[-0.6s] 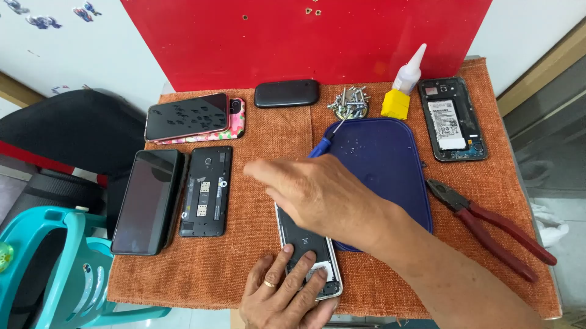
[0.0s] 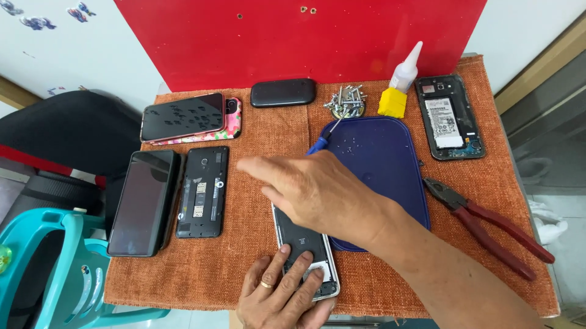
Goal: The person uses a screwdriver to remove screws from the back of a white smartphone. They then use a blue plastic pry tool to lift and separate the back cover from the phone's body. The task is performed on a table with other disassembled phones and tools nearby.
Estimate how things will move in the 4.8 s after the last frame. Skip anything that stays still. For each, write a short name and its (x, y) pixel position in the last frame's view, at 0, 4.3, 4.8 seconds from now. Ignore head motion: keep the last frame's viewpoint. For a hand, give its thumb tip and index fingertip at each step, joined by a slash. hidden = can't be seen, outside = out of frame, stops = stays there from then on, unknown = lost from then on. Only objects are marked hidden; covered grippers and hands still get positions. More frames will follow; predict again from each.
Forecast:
white smartphone with exposed black back: (305, 249) (291, 244) (299, 249)
right hand: (269, 187)/(242, 167) (270, 184)/(239, 166) (265, 183)/(248, 179)

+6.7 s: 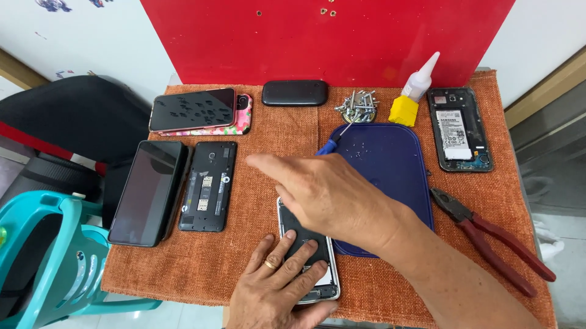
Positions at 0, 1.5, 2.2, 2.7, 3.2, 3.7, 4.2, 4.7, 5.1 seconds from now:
right hand: (288, 186)/(250, 162) (277, 188)/(261, 182) (277, 184)/(264, 175) (282, 182)/(258, 176) (286, 185)/(255, 182) (286, 193)/(254, 182) (283, 187)/(256, 181) (284, 177)/(256, 175) (284, 186)/(258, 181)

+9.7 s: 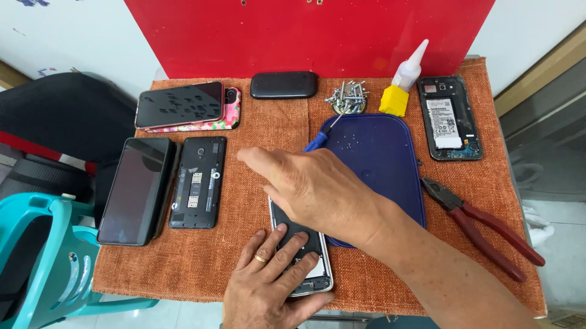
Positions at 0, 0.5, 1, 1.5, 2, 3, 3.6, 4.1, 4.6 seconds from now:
left hand: (336, 294)/(316, 258) (337, 295)/(317, 258) (337, 296)/(317, 257) (337, 295)/(317, 257) (337, 294)/(317, 258) (334, 295)/(316, 257) (334, 296)/(314, 259) (329, 289)/(309, 261) (303, 277)/(290, 249)
right hand: (276, 182)/(247, 161) (289, 183)/(266, 174) (276, 188)/(256, 170) (278, 186)/(248, 165) (284, 181)/(253, 165) (281, 179)/(255, 159) outside/(554, 291) outside/(473, 316) (449, 106)/(494, 72)

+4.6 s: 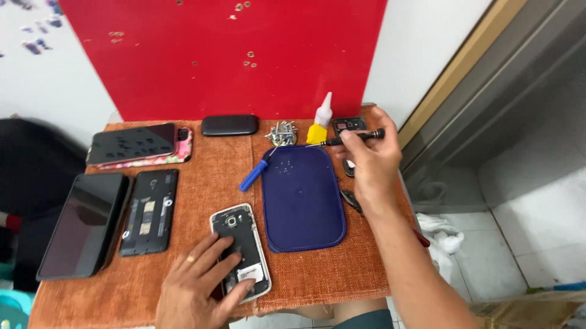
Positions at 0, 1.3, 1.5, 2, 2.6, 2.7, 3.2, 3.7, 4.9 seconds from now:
black precision screwdriver: (346, 139) (323, 154) (324, 159) (295, 183) (284, 195) stops
left hand: (252, 280)/(240, 258) (248, 273)/(237, 259) (249, 273)/(238, 261) (258, 287)/(245, 262) (266, 290)/(253, 248) stops
right hand: (345, 132)/(371, 110) (317, 153)/(334, 125) (323, 151)/(344, 129) (289, 177)/(305, 150) (277, 189)/(288, 162) (277, 190)/(288, 162) (276, 190)/(286, 163) (277, 190)/(287, 163) (280, 191)/(287, 161)

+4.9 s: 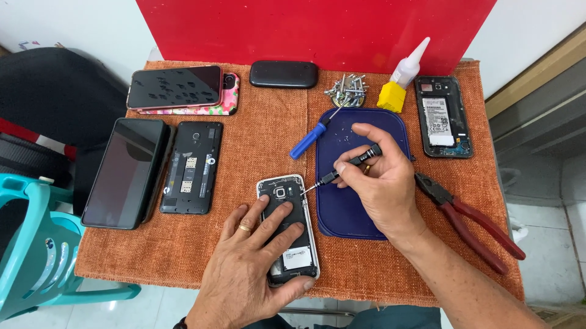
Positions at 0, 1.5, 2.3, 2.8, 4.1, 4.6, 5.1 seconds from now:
left hand: (313, 280)/(302, 227) (314, 280)/(302, 229) (313, 280)/(302, 228) (314, 280)/(301, 229) (314, 285)/(294, 248) (314, 287)/(298, 244) (315, 286)/(301, 242)
right hand: (339, 164)/(352, 128) (279, 173)/(295, 169) (291, 186)/(277, 182) (287, 172)/(282, 181) (287, 174)/(285, 167) (289, 171)/(274, 155) (290, 173)/(279, 156)

